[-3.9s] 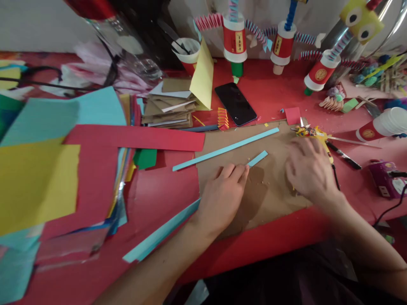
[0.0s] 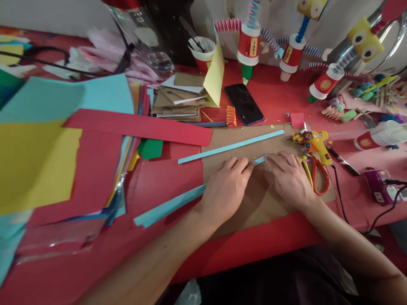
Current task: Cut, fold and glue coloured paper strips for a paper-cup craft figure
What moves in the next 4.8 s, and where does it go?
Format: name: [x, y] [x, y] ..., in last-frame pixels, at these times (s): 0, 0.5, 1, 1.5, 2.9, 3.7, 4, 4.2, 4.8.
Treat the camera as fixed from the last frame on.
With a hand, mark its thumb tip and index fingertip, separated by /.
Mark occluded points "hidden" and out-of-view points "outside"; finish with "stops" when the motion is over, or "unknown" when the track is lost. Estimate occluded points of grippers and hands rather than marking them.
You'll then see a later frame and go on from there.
light blue folded paper strip: [201, 191] [201, 190] [202, 188] [205, 183] [225, 177] [212, 177] stops
left hand: [240, 173]/[255, 164] [242, 175]/[252, 169] [243, 174]/[253, 165] [250, 170]/[256, 173] [198, 188]/[212, 180] [184, 188]/[199, 181] [185, 188]/[198, 180] [182, 189]/[197, 179] [166, 188]/[181, 181]
right hand: [274, 170]/[261, 160] [267, 170]/[260, 159] [268, 170]/[264, 155] [265, 174]/[256, 164] [253, 185]/[243, 173] [230, 174]/[224, 177] [234, 176]/[218, 174] [236, 174]/[217, 174] [239, 174]/[222, 176]

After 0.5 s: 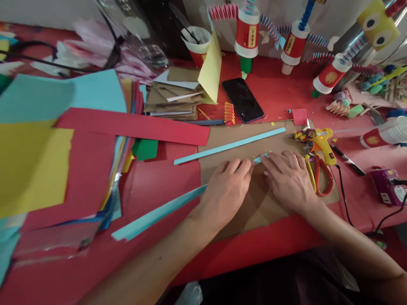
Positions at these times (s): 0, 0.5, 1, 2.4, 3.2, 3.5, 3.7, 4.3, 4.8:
light blue folded paper strip: [198, 192] [199, 190] [201, 186] [223, 178] [210, 178] stops
left hand: [241, 176]/[252, 169] [242, 175]/[253, 165] [249, 171]/[256, 174] [195, 190]/[209, 182] [179, 191]/[196, 183] [181, 190]/[195, 182] [177, 192]/[194, 181] [161, 191]/[178, 182] [130, 201]/[152, 184]
right hand: [268, 171]/[260, 158] [269, 171]/[264, 155] [265, 176]/[255, 165] [253, 187]/[242, 174] [229, 175]/[222, 178] [233, 177]/[216, 175] [234, 175]/[215, 175] [238, 175]/[220, 177] [238, 177]/[222, 177]

